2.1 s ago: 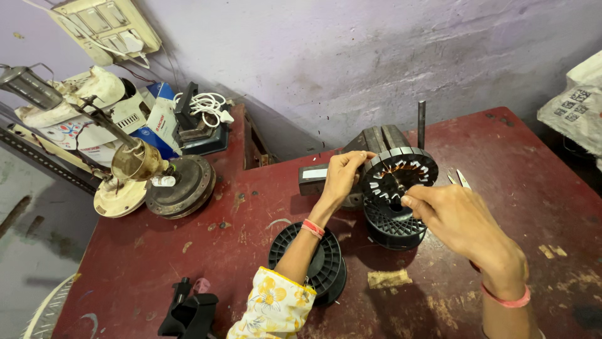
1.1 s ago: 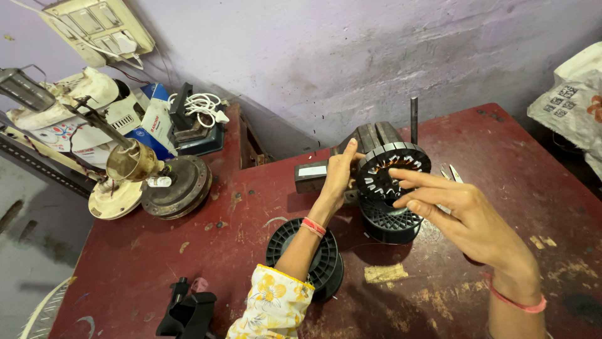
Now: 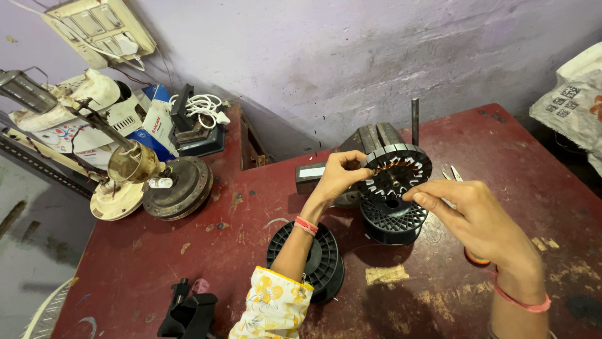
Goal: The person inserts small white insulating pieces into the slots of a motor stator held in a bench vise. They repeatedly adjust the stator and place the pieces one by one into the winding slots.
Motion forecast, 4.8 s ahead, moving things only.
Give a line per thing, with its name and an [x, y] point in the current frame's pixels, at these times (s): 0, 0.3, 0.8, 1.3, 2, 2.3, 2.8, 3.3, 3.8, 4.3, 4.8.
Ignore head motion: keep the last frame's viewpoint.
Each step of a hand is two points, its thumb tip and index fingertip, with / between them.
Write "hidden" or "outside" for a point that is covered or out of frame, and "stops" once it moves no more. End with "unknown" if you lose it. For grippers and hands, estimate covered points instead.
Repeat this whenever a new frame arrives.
thin copper wire: [401, 192] [401, 185] [403, 186] [407, 175] [399, 195] [404, 187] [402, 189] [397, 195] stops
left hand: [370, 172]/[372, 168] [373, 173]/[370, 169] [377, 170]/[374, 169] [381, 180]/[374, 167] [378, 173]/[373, 167] [381, 171]/[375, 161] [371, 168]/[371, 159] [378, 171]/[373, 159] [379, 173]/[371, 157] [393, 260]/[384, 257] [409, 311]/[398, 305]
right hand: [417, 197]/[410, 192] [417, 190]/[411, 184] [416, 190]/[414, 184] [424, 174]/[415, 168] [416, 195]/[411, 196] [418, 188]/[415, 187] [413, 190]/[411, 189] [403, 196]/[405, 197] [397, 200]/[395, 200] [403, 198]/[405, 201] [400, 196]/[399, 198]

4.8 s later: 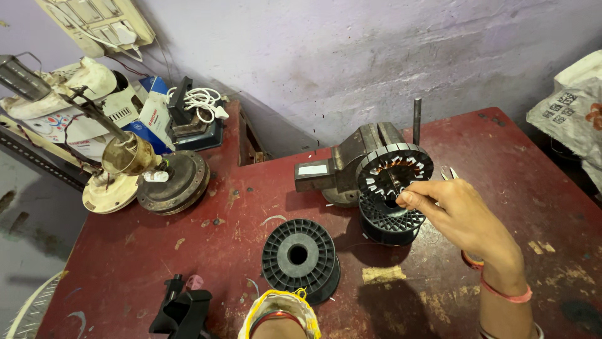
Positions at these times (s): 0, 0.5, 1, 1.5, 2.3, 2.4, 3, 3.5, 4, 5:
thin copper wire: [397, 195] [396, 196] [396, 196] [398, 200] [393, 194] [395, 188] [371, 176] [365, 171] [365, 166] [376, 162]
left hand: [428, 307]/[414, 301] [439, 337]/[426, 327] [424, 309]/[415, 305] [379, 281]/[374, 279] [391, 188]/[394, 178] [388, 186]/[389, 181] [365, 174]/[363, 174] [355, 160]/[353, 161] [354, 154]/[352, 160] [363, 152]/[372, 151]
right hand: [404, 195]/[402, 197] [403, 196]/[401, 198] [404, 197]/[400, 199] [403, 202]/[408, 202] [407, 198]/[399, 192] [408, 190]/[403, 184] [386, 195]/[382, 174] [389, 194]/[386, 176] [390, 194]/[387, 177] [403, 185]/[392, 176]

